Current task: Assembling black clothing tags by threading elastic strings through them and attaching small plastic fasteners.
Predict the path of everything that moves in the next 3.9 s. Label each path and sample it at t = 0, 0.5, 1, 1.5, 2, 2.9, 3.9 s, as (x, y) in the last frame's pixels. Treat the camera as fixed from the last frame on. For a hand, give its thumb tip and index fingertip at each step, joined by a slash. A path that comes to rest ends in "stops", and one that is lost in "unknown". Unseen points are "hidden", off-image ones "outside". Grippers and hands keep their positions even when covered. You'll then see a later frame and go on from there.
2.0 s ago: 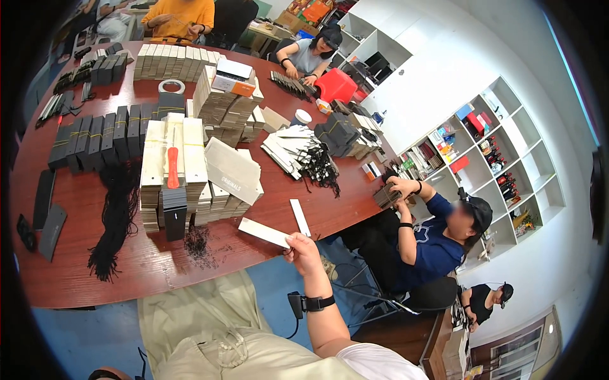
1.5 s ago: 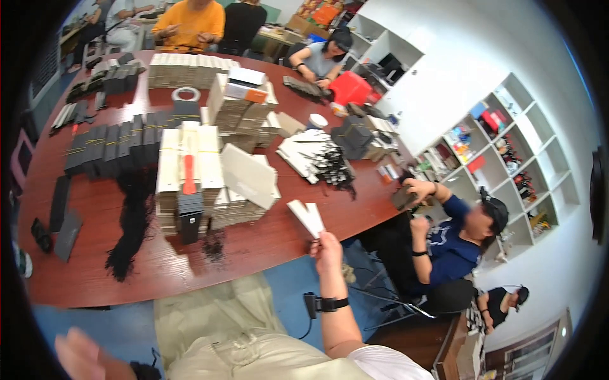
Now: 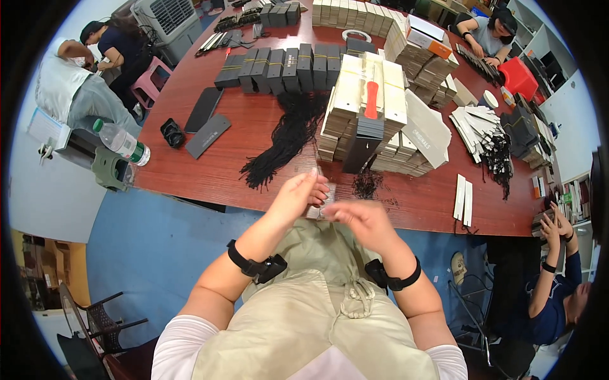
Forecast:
black elastic string: hidden (315, 174) (340, 203) (349, 203) (343, 199) (348, 209) (338, 189)
left hand: (318, 174)/(326, 177) (313, 173)/(324, 181) (328, 191)/(336, 195) (337, 215)/(348, 203) (328, 210)/(340, 199) (328, 227)/(342, 224) (334, 188)/(335, 187)
right hand: (337, 216)/(331, 211) (358, 236)/(353, 230) (355, 207)/(348, 205) (355, 193)/(342, 195) (356, 193)/(347, 196) (357, 197)/(345, 195) (368, 206)/(371, 203)

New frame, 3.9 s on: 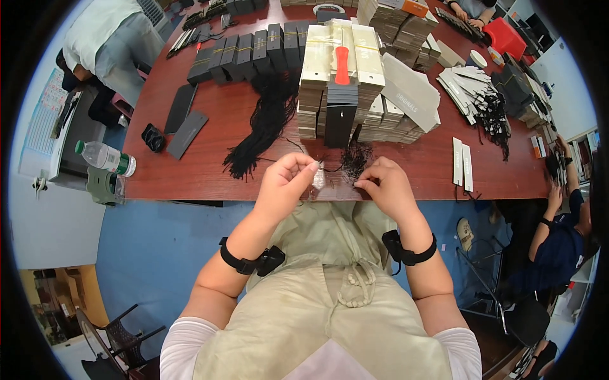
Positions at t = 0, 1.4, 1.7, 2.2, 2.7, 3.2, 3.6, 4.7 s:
black elastic string: (322, 168) (333, 169) (334, 167) (334, 167) (334, 172) (332, 188) (330, 176) (336, 172)
left hand: (317, 167)/(318, 166) (323, 172)/(325, 168) (324, 173)/(325, 169) (327, 174)/(329, 171) (328, 177)/(330, 177) (329, 191)/(323, 193) (340, 181)/(334, 174) (324, 180)/(326, 176)
right hand: (358, 182)/(362, 178) (353, 161)/(351, 159) (353, 157)/(349, 157) (341, 160)/(336, 159) (337, 175)/(331, 167) (344, 193)/(344, 186) (329, 196)/(328, 188) (339, 175)/(346, 175)

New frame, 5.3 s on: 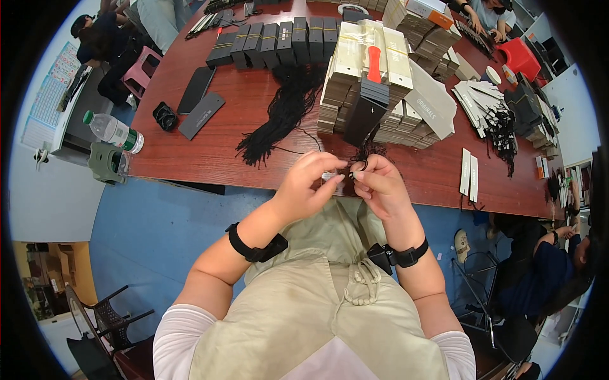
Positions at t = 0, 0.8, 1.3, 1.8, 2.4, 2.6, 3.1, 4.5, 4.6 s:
black elastic string: (352, 174) (350, 177) (348, 176) (342, 183) (347, 185) (348, 187) (346, 176) (356, 166) (358, 165)
left hand: (338, 179)/(344, 173) (341, 181)/(342, 178) (342, 175)/(348, 175) (337, 176)/(339, 176) (333, 184)/(337, 181) (339, 180)/(340, 184) (331, 171)/(327, 178) (343, 171)/(349, 168) (344, 169)/(350, 166)
right hand: (359, 173)/(370, 173) (354, 175)/(361, 176) (353, 179)/(359, 178) (365, 170)/(365, 164) (354, 185)/(352, 183) (356, 186)/(352, 183) (364, 182)/(364, 185) (380, 160)/(385, 155) (377, 160)/(381, 156)

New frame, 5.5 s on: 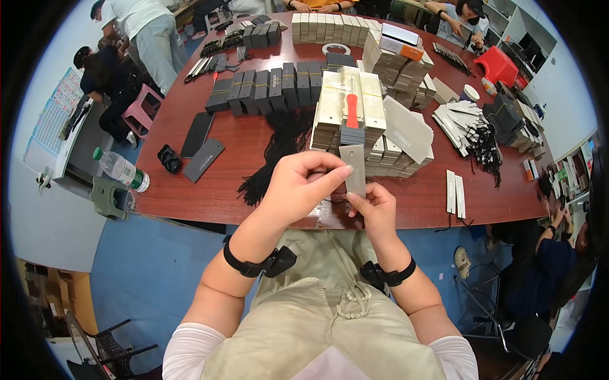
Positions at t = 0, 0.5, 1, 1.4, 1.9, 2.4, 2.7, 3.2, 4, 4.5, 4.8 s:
grey and white paper tag: (354, 176) (353, 175) (341, 165) (361, 167) (329, 195) (321, 194) (323, 201) (314, 217) (314, 214) (325, 214) (317, 216)
black elastic string: (345, 166) (352, 157) (334, 169) (338, 180) (321, 201) (330, 184) (334, 192) (339, 203) (340, 203) (340, 195) (328, 202)
left hand: (343, 171)/(346, 169) (331, 166)/(326, 175) (321, 182)/(325, 198) (321, 183)/(321, 198) (319, 195)/(321, 215) (317, 200)/(322, 213) (311, 203)/(320, 201) (308, 215)/(310, 206) (329, 229)/(335, 200) (339, 229)/(340, 198) (334, 231)/(333, 204)
right hand: (348, 197)/(353, 196) (348, 199)/(352, 198) (331, 172)/(364, 150) (364, 173)/(373, 170) (341, 205)/(349, 198) (347, 168)/(343, 172) (366, 165)/(357, 170) (377, 181)/(376, 155) (336, 204)/(332, 199) (355, 194)/(348, 188) (328, 206)/(327, 197)

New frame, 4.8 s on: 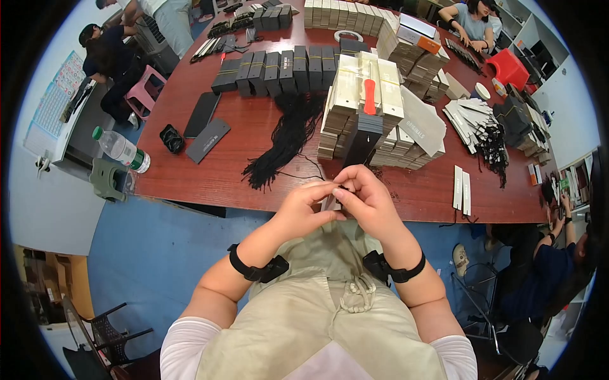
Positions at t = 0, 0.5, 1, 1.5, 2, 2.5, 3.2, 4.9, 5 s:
grey and white paper tag: (329, 202) (328, 199) (326, 203) (335, 202) (331, 187) (417, 199) (461, 197) stops
black elastic string: (343, 188) (350, 200) (344, 203) (356, 210) (357, 203) (421, 213) (470, 220) stops
black elastic string: (300, 178) (300, 178) (300, 178) (300, 178) (300, 178) (345, 187) (334, 202) (333, 202) (343, 203)
left hand: (342, 219)/(343, 191) (337, 214)/(343, 186) (338, 220)/(345, 191) (337, 215)/(347, 188) (334, 201)/(348, 180) (322, 196)/(322, 189) (330, 195)/(329, 190) (320, 185)/(314, 177) (327, 189)/(320, 181)
right hand: (339, 192)/(338, 183) (373, 198)/(371, 187) (360, 204)/(360, 206) (371, 209)/(369, 222) (369, 217)/(373, 224) (444, 209)/(439, 214) (349, 197)/(340, 209) (333, 195)/(334, 192) (344, 194)/(341, 188)

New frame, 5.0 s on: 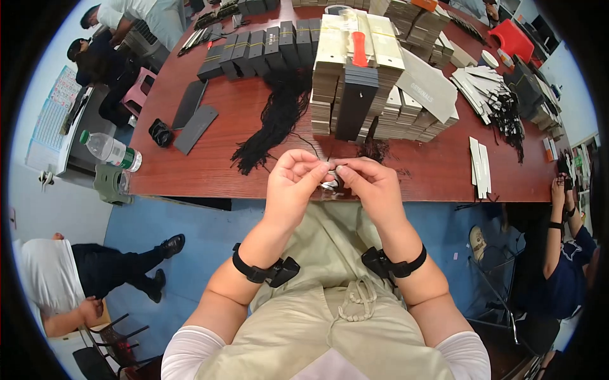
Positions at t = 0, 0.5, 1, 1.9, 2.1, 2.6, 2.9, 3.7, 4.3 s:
black elastic string: (334, 178) (352, 171) (347, 167) (359, 168) (355, 165) (355, 167) (352, 169) stops
left hand: (322, 167)/(314, 158) (336, 176)/(335, 165) (332, 174)/(335, 168) (343, 175)/(345, 174) (340, 172)/(342, 171) (345, 172)/(346, 168) (341, 176)/(344, 169) (347, 173)/(349, 170) (346, 178)/(350, 174)
right hand: (343, 171)/(340, 165) (348, 164)/(343, 164) (350, 169)/(344, 168) (401, 183)/(403, 179) (401, 179)/(403, 176) (372, 159)/(370, 156) (370, 167)/(368, 162) (359, 168)/(355, 161) (360, 171)/(357, 166)

